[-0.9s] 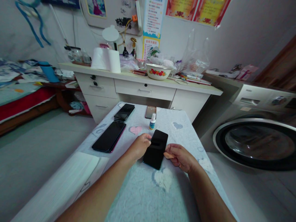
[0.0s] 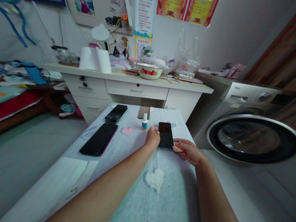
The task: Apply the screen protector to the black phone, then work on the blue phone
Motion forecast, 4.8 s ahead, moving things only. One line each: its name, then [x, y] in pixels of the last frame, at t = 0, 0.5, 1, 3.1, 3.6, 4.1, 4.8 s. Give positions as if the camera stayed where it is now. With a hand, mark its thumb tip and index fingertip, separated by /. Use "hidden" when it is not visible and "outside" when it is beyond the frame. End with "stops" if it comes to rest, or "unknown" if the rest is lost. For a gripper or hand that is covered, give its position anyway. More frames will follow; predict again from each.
black-screen phone with blue edge: [166, 135] [176, 132] [177, 133] [177, 128] stops
small orange scraper: [177, 149] [186, 143] [186, 144] [183, 140] [176, 139] [161, 144] [161, 144]
left hand: [158, 132]/[158, 129] [170, 131]/[170, 128] [176, 146]/[173, 131] [175, 139]/[174, 134] [163, 147]/[164, 140] [114, 134]/[108, 127] [110, 139]/[101, 132]
right hand: [175, 144]/[172, 142] [185, 139]/[187, 143] [185, 140]/[187, 143] [182, 136]/[183, 138] [176, 134]/[175, 138] [160, 141]/[161, 144] [160, 142]/[161, 145]

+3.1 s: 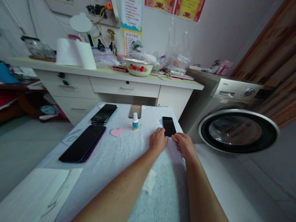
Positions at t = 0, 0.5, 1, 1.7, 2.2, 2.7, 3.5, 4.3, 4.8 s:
black phone: [83, 142] [83, 142] [83, 142] [87, 140] [92, 136] [126, 146] [128, 151] [131, 157] [134, 157]
small orange scraper: [175, 138] [167, 138] [152, 144] [152, 145] [152, 146] [152, 147] [151, 149] [151, 146] [148, 145]
left hand: [167, 138]/[166, 133] [155, 147]/[155, 139] [99, 138]/[93, 130] [95, 143]/[85, 136] [97, 145]/[88, 132] [125, 157]/[124, 140] [131, 154]/[124, 144] [121, 150]/[123, 144] [124, 150]/[130, 146]
right hand: [174, 135]/[175, 136] [167, 133]/[167, 136] [151, 141]/[152, 145] [151, 142]/[152, 145] [150, 143]/[152, 146] [150, 143]/[152, 146] [149, 142]/[151, 145] [150, 144]/[151, 147] [147, 145]/[149, 147]

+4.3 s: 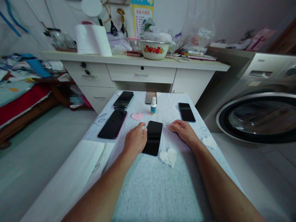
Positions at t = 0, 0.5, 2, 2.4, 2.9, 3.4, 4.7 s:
small orange scraper: [172, 128] [169, 127] [162, 128] [162, 129] [161, 129] [160, 128] [158, 129]
left hand: [145, 129]/[145, 125] [147, 130]/[151, 127] [151, 127]/[149, 123] [149, 122]/[152, 121] stops
right hand: [171, 125]/[171, 128] [169, 126]/[169, 129] [163, 128]/[163, 129] [162, 128]/[162, 128] [161, 127]/[161, 128] [161, 126]/[161, 128] [160, 128]/[158, 129]

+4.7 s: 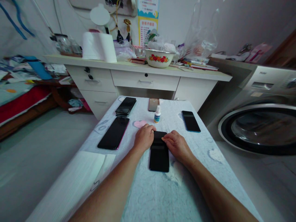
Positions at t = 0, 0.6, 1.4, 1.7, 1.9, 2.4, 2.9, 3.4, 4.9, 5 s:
right hand: [165, 139]/[163, 140] [164, 140]/[162, 140] [164, 141]/[161, 141] [165, 141]/[161, 141] [164, 141]/[161, 140] [164, 141]/[161, 140] [163, 143]/[160, 143] [163, 142]/[161, 143] [166, 134]/[164, 135] [166, 134]/[164, 135]

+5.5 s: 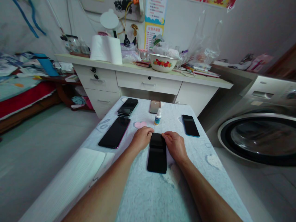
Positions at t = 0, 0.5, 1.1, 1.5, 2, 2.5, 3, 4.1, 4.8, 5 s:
right hand: [164, 134]/[162, 135] [166, 135]/[163, 136] [163, 140]/[160, 140] [165, 134]/[162, 135] [161, 134]/[158, 135] [166, 134]/[164, 135] [161, 133]/[160, 135] [160, 133]/[159, 135] [154, 135]/[150, 134] [153, 135]/[150, 134]

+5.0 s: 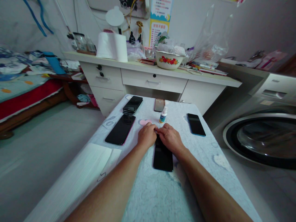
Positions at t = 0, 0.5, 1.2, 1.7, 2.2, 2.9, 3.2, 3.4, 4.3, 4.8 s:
right hand: [159, 133]/[156, 131] [160, 132]/[156, 131] [161, 131]/[159, 132] [161, 131]/[159, 132] [160, 134]/[158, 136] [165, 132]/[163, 132] [165, 133]/[162, 134] [165, 137]/[162, 139] [168, 133]/[166, 134] [167, 133]/[165, 134]

